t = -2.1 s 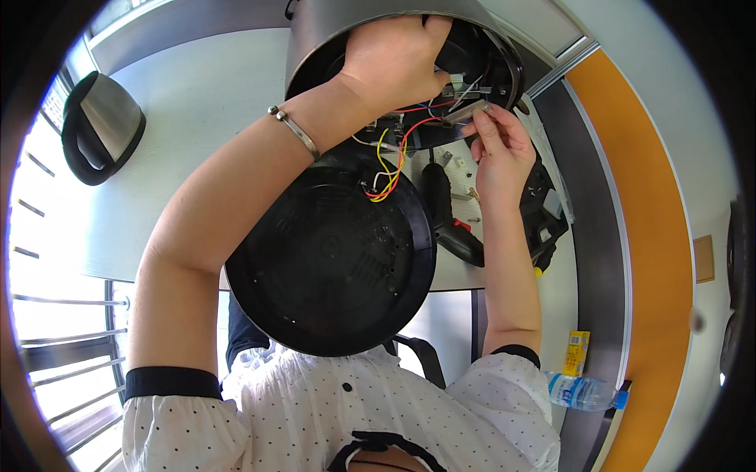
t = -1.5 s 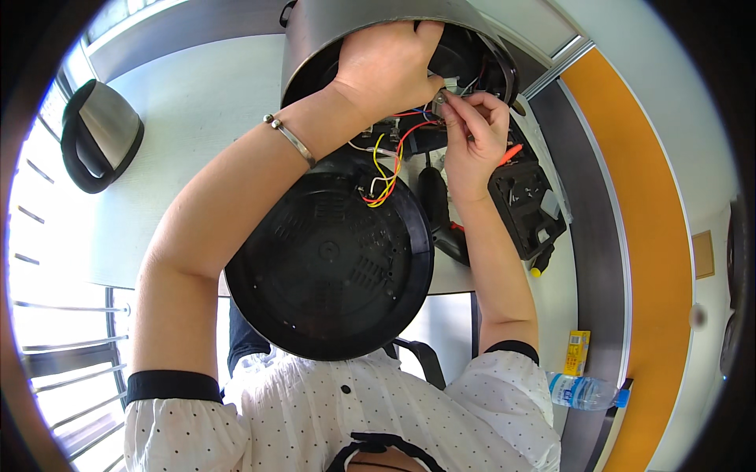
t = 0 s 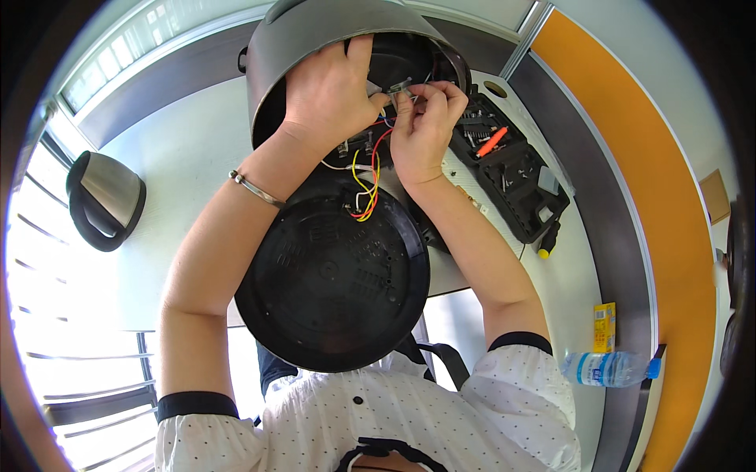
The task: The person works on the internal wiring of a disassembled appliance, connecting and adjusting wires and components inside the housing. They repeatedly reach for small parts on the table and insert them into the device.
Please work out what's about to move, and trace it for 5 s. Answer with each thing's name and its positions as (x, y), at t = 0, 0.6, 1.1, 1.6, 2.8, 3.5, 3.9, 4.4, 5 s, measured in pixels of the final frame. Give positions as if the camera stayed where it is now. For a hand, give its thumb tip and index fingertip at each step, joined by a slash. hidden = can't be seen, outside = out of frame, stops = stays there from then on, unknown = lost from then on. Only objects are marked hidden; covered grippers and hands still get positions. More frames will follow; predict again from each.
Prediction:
gray electric cooker housing: (358, 83) (355, 75) (357, 77) (354, 79) (350, 74) (353, 74) (349, 78) (345, 78) (343, 77)
small metal bracket: (395, 99) (393, 90) (389, 96) (385, 100) (377, 92) (370, 89) (366, 88) (353, 79) (329, 84)
left hand: (380, 92)/(366, 32) (383, 81)/(356, 25) (389, 79)/(361, 27) (385, 80)/(348, 31) (381, 95)/(340, 32) (372, 102)/(342, 27) (364, 91)/(336, 25) (353, 79)/(323, 25) (343, 74)/(319, 26)
right hand: (401, 96)/(415, 91) (394, 97)/(408, 83) (386, 111)/(410, 85) (386, 121)/(405, 90) (383, 113)/(409, 83) (393, 111)/(412, 84) (389, 112)/(404, 92) (374, 100)/(379, 88) (349, 108)/(352, 98)

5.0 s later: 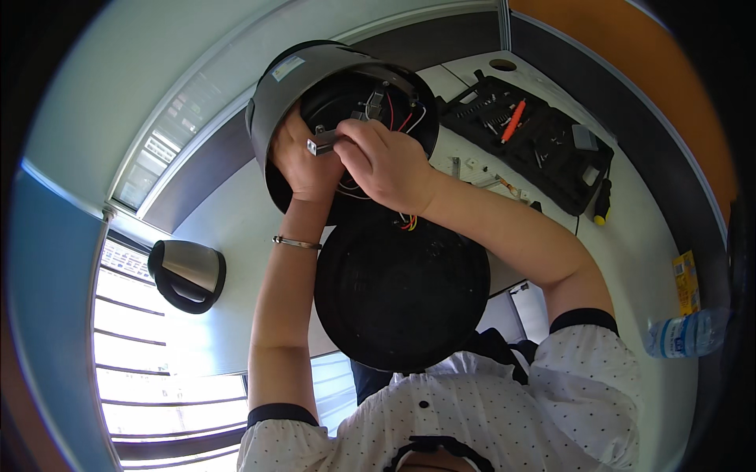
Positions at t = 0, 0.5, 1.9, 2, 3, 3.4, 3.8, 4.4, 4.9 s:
gray electric cooker housing: (341, 125) (340, 133) (332, 128) (328, 127) (315, 135) (313, 137) (314, 138) (314, 133) (324, 132)
left hand: (342, 122)/(298, 95) (336, 131)/(285, 105) (342, 135)/(282, 110) (337, 137)/(280, 111) (325, 155)/(269, 123) (329, 152)/(271, 120) (331, 149)/(274, 117) (340, 118)/(343, 95) (333, 116)/(347, 91)
right hand: (351, 153)/(348, 145) (526, 172)/(523, 168) (381, 117)/(387, 72) (383, 114)/(390, 77) (363, 121)/(354, 87) (369, 109)/(358, 81) (379, 106)/(364, 78) (378, 105)/(370, 81) (371, 110)/(367, 84)

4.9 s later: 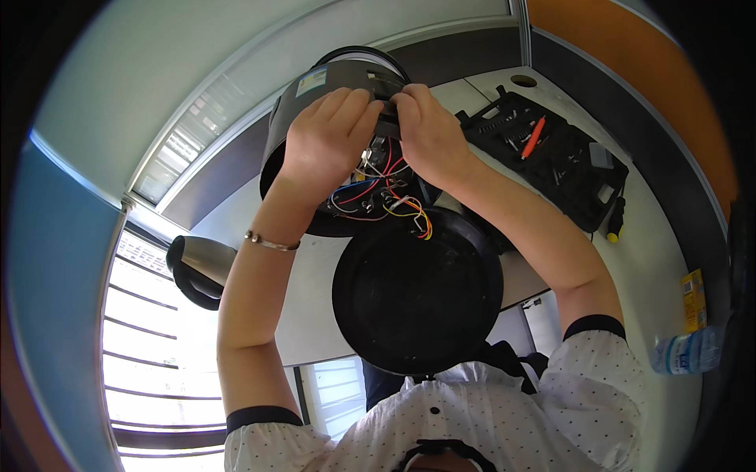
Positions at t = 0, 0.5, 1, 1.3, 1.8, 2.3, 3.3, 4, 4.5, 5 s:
gray electric cooker housing: (352, 142) (345, 143) (323, 160) (325, 169) (326, 171) (329, 175) (329, 170) (323, 174) (320, 174) (315, 159)
round black base cover: (417, 291) (417, 291) (417, 291) (417, 291) (408, 300) (365, 296) (352, 309) stops
left hand: (361, 127)/(376, 104) (360, 128)/(365, 115) (351, 162)/(352, 137) (407, 364)/(400, 316) (350, 369)/(351, 365) (294, 325)/(308, 322) (346, 182)/(330, 156) (350, 170)/(301, 130) (347, 167)/(297, 132) (345, 170)/(293, 140)
right hand: (398, 123)/(395, 97) (392, 133)/(383, 102) (388, 129)/(376, 104) (391, 126)/(379, 102) (386, 123)/(380, 102) (390, 127)/(384, 108) (401, 132)/(390, 111) (401, 131)/(391, 110) (394, 140)/(380, 99) (365, 188)/(374, 101)

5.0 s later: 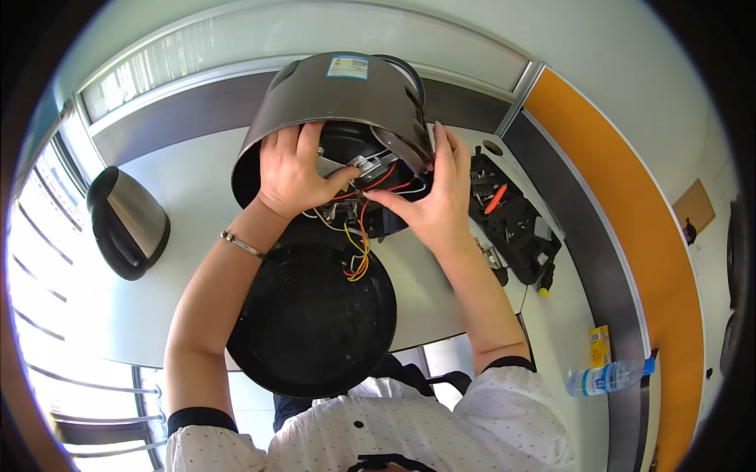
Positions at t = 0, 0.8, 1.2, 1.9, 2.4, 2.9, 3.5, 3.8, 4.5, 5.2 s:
gray electric cooker housing: (337, 142) (324, 153) (326, 153) (326, 155) (326, 155) (329, 153) (332, 151) (332, 150) (336, 146) (340, 142)
left hand: (350, 167)/(325, 112) (352, 163)/(330, 110) (357, 163)/(338, 108) (357, 162)/(338, 110) (359, 164)/(339, 110) (362, 160)/(337, 104) (363, 156)/(332, 101) (361, 155)/(328, 99) (357, 155)/(318, 99) (357, 162)/(322, 93)
right hand: (373, 193)/(439, 122) (378, 175)/(434, 118) (381, 176)/(438, 125) (374, 174)/(440, 124) (376, 170)/(435, 131) (380, 171)/(438, 132) (384, 170)/(439, 131) (382, 169)/(436, 130) (378, 167)/(426, 124) (385, 162)/(431, 126)

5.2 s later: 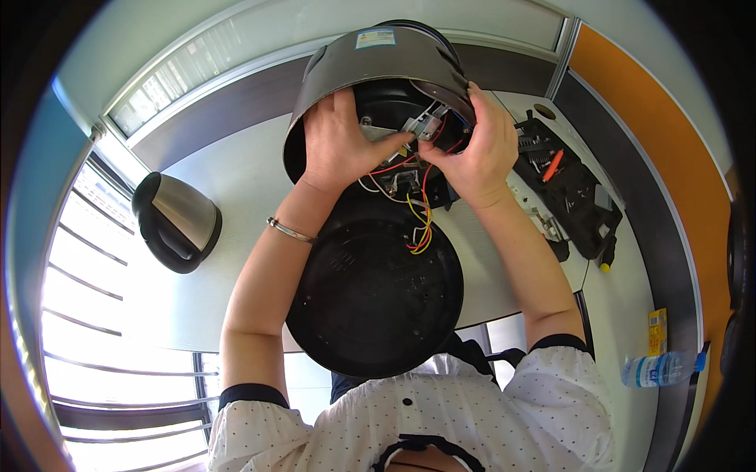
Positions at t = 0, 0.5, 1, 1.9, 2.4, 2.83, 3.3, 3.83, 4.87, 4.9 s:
left hand: (402, 135)/(353, 70) (395, 127)/(354, 72) (395, 128)/(359, 67) (396, 132)/(362, 66) (406, 137)/(360, 69) (412, 150)/(390, 102) (407, 149)/(410, 134) (407, 127)/(378, 70) (409, 117)/(375, 64) (409, 117)/(375, 64)

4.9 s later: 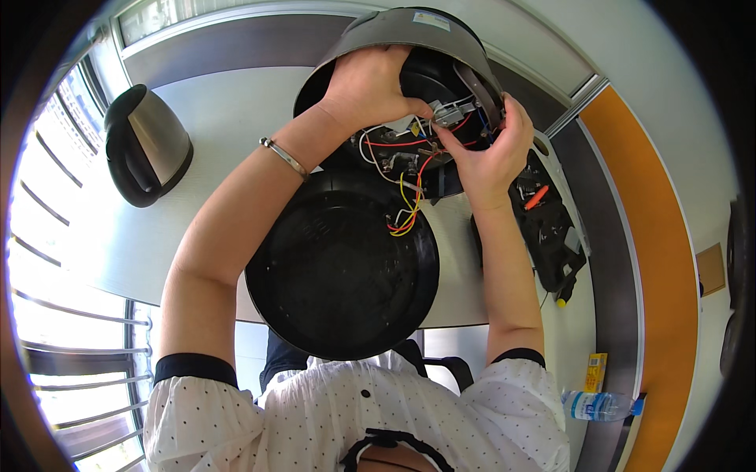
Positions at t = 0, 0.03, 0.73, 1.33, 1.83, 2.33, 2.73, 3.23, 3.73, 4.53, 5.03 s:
right hand: (444, 123)/(506, 94) (444, 124)/(506, 94) (434, 131)/(445, 133) (430, 131)/(437, 132) (437, 128)/(442, 127) (440, 126)/(446, 125) (444, 124)/(445, 127) (450, 122)/(455, 123) (465, 145)/(479, 141) (491, 115)/(504, 88) (489, 104)/(500, 84)

